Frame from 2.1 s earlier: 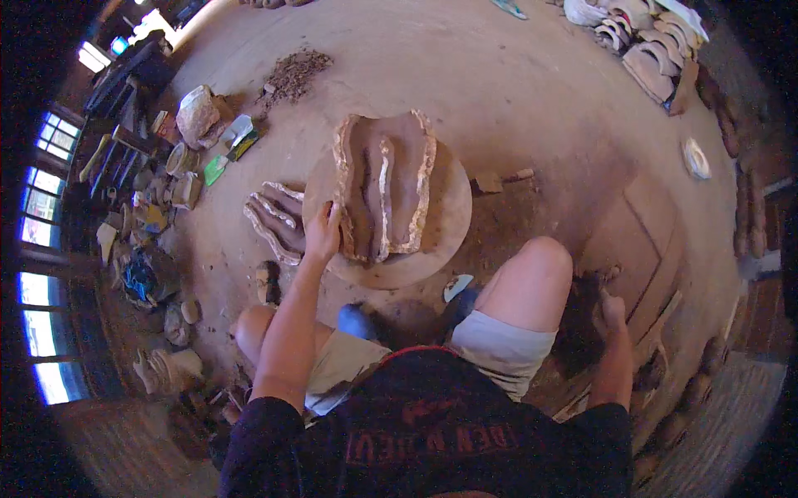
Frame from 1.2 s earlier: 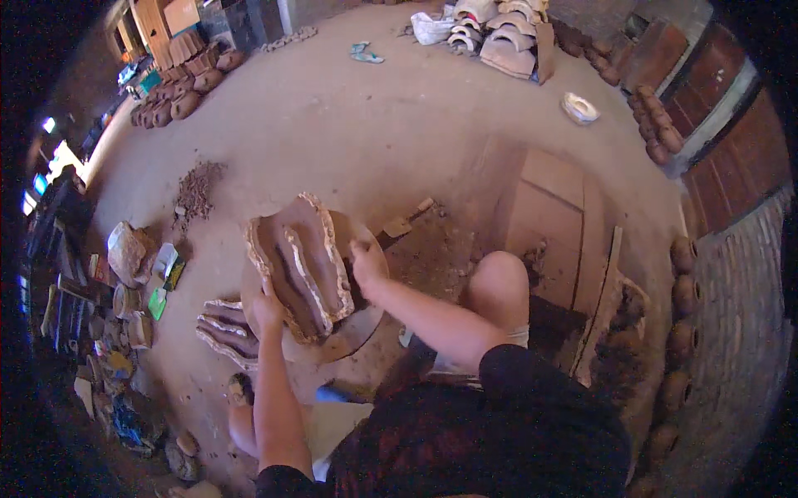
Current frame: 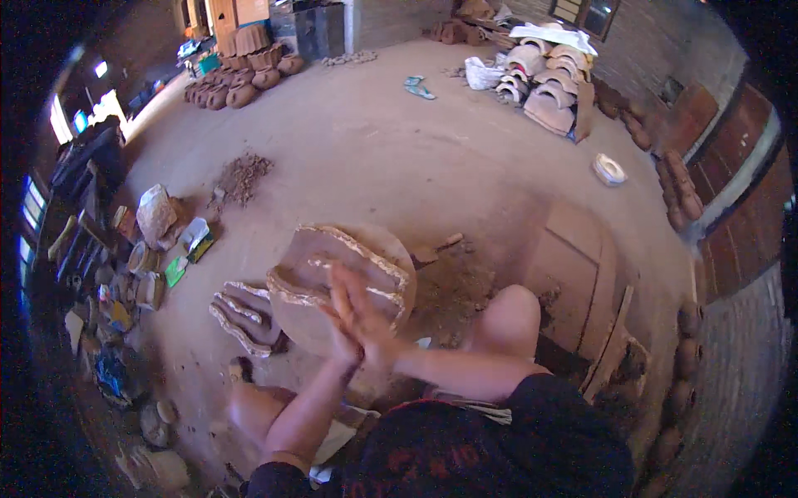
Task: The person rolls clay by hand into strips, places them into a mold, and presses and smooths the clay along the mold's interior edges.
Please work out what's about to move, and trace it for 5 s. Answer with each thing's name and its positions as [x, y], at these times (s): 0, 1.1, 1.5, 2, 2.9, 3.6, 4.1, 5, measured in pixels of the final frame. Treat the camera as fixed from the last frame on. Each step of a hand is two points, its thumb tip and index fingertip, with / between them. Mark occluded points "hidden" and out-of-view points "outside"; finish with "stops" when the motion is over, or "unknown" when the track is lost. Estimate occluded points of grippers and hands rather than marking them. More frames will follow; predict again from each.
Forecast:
wavy plaster mold lined with clay: [339, 274] [339, 274] [339, 274] [339, 274] [346, 278] [350, 276] [353, 275] [358, 275]
piece of brown clay: hidden [368, 311] [356, 322] [335, 313] [291, 311] [294, 304] [293, 304] [307, 306]
left hand: [316, 303]/[332, 263] [342, 307]/[339, 277] [346, 309]/[329, 280] [304, 297]/[313, 281] [296, 302]/[298, 302] [299, 295]/[302, 297] [299, 297]/[301, 300] [311, 299]/[307, 296]
right hand: [352, 326]/[351, 276] [369, 293]/[350, 281] [355, 298]/[343, 277] [340, 319]/[335, 301] [337, 274]/[326, 255] [349, 276]/[327, 267] [336, 236]/[338, 234] [330, 243]/[337, 246]

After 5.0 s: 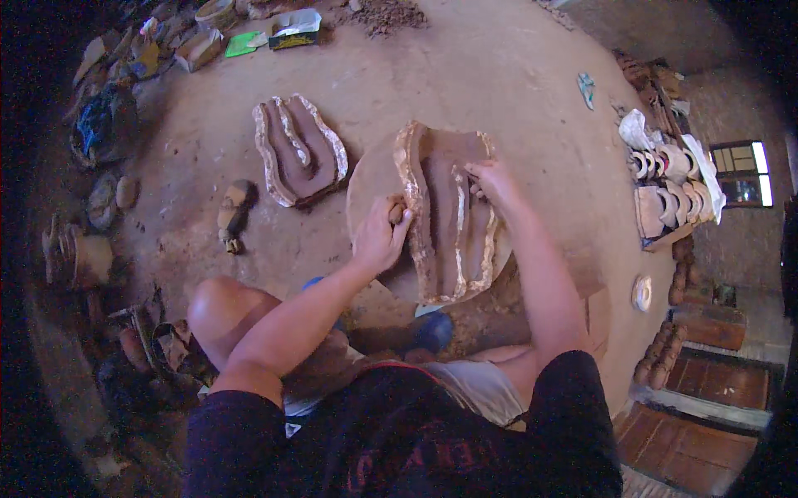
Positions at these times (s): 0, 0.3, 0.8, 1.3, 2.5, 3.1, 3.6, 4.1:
right hand: [464, 167]/[462, 172] [464, 173]/[467, 181] [469, 184]/[467, 191] [466, 206]/[475, 203] [466, 246]/[476, 239] [468, 261]/[472, 258] [465, 281]/[471, 271] [474, 240]/[477, 230]

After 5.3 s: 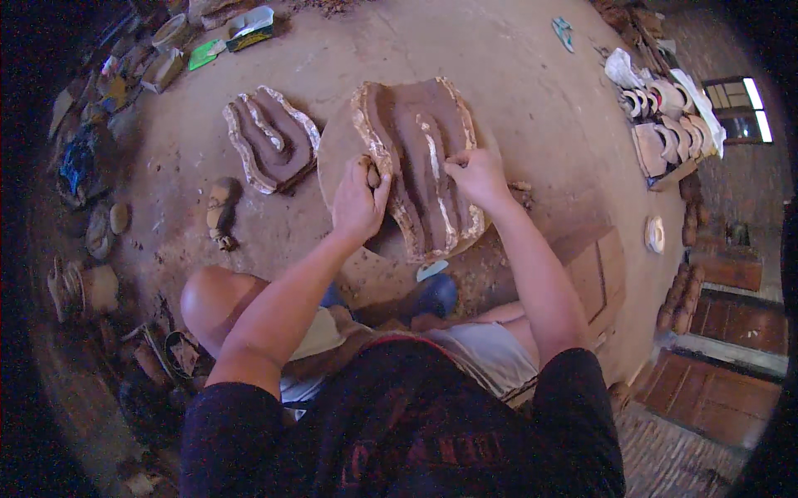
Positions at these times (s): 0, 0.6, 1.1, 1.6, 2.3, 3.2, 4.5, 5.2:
piece of brown clay: [372, 174] [373, 176] [372, 170] [369, 169] [370, 170] [373, 169] [374, 167] [416, 230]
left hand: [387, 176]/[370, 161] [388, 176]/[371, 160] [386, 173]/[369, 157] [382, 170]/[368, 154] [384, 171]/[370, 155] [385, 173]/[372, 155] [387, 172]/[373, 155] [418, 182]/[411, 173]
right hand: [446, 168]/[449, 166] [457, 229]/[464, 228] [467, 196]/[460, 187] [465, 259]/[461, 231] [445, 190]/[439, 179] [428, 131]/[428, 134] [432, 191]/[417, 154] [463, 244]/[458, 232]

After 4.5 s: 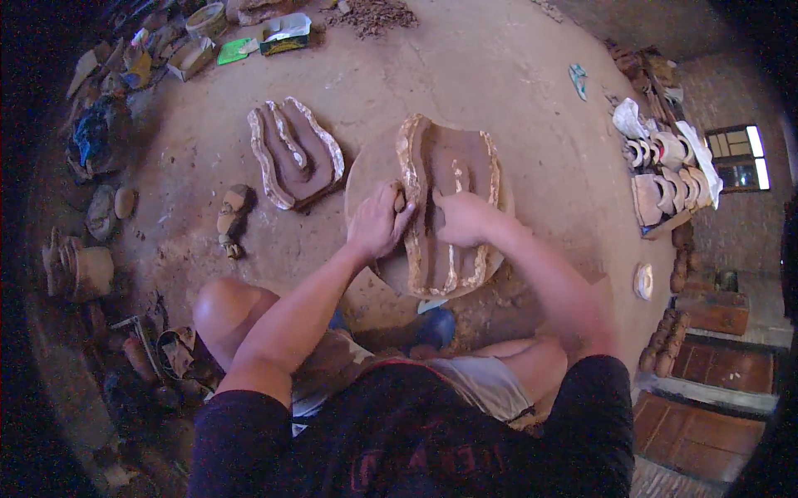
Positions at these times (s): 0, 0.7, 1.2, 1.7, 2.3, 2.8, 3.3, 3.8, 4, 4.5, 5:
wavy plaster mold lined with clay: [449, 207] [449, 199] [432, 201] [433, 192] [445, 198] [450, 199] [444, 203] [420, 193] [414, 187] [423, 189] [439, 198]
piece of brown clay: [399, 200] [431, 266] [451, 308] [494, 300] [493, 289] [428, 225] hidden hidden hidden hidden hidden
left hand: [412, 207]/[399, 188] [444, 222]/[437, 212] [451, 284]/[452, 300] [420, 248]/[401, 259] [429, 249]/[417, 250] [406, 228]/[401, 229] [400, 210]/[391, 207] [388, 215]/[372, 181] [395, 218]/[380, 178] [399, 213]/[384, 184] [415, 230]/[398, 210]
right hand: [452, 231]/[439, 193] [479, 283]/[473, 272] [449, 320]/[457, 303] [501, 304]/[492, 302] [502, 276]/[494, 272] [425, 235]/[429, 220] [458, 299]/[462, 287] [601, 344]/[601, 340] [579, 358]/[573, 358] [546, 362]/[548, 360] [550, 356]/[545, 363]

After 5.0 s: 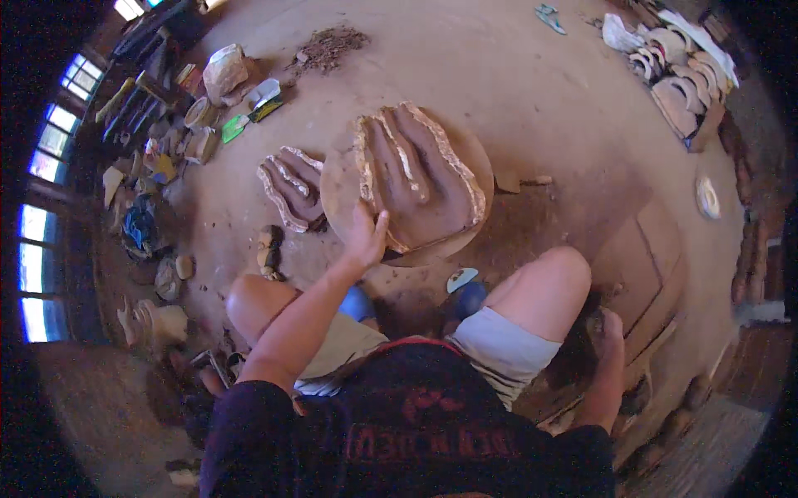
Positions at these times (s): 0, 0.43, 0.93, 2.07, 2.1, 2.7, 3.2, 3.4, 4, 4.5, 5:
piece of brown clay: [598, 321] [642, 255] [423, 241] [407, 245] [394, 255] [400, 238] [387, 213] [374, 201] [380, 157] [354, 152] [356, 168]
left hand: [386, 212]/[369, 201] [389, 208]/[370, 200] [410, 215]/[434, 202] [348, 245]/[385, 177] [352, 249]/[387, 177] [397, 203]/[384, 164] [353, 179]/[373, 155] [348, 180]/[360, 157] [341, 188]/[321, 182] [328, 162]/[317, 155] [342, 164]/[337, 159]
right hand: [601, 305]/[599, 313] [641, 255]/[654, 246] [401, 257]/[410, 215] [408, 216]/[404, 194] [413, 221]/[406, 194] [424, 189]/[395, 175] [399, 170]/[379, 164] [391, 175]/[370, 169] [366, 166]/[370, 151] [345, 159]/[350, 152] [350, 174]/[357, 165]

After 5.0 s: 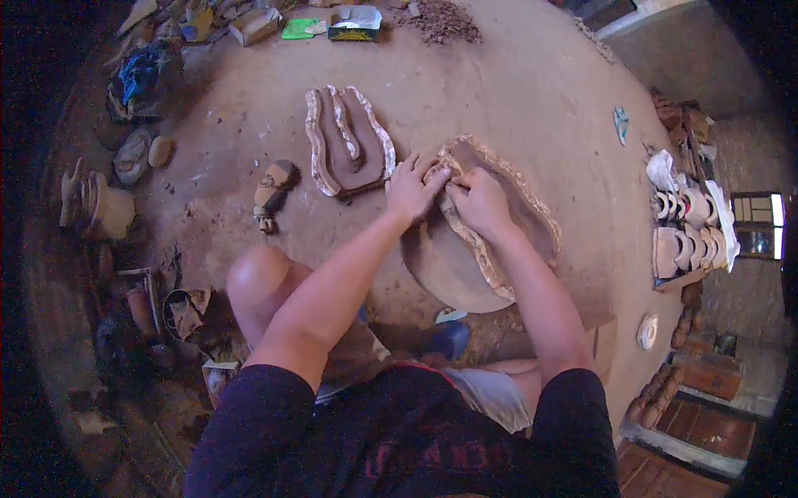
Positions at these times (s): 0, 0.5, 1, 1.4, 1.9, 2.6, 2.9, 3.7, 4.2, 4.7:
piece of brown clay: [459, 187] [458, 195] [463, 208] [463, 212] [467, 215] [476, 221] [478, 220] [481, 229] [477, 243] [475, 247]
left hand: [445, 171]/[433, 156] [443, 173]/[432, 160] [447, 173]/[432, 159] [447, 171]/[432, 159] [448, 169]/[433, 156] [450, 164]/[436, 151] [466, 208]/[437, 176] unknown
right hand: [452, 189]/[459, 182] [455, 195]/[460, 192] [461, 203]/[461, 204] [464, 209]/[466, 209] [468, 222]/[473, 219] [482, 231]/[484, 224] [481, 230]/[484, 223] [481, 234]/[484, 235] [476, 253]/[481, 251] [474, 263]/[479, 262]

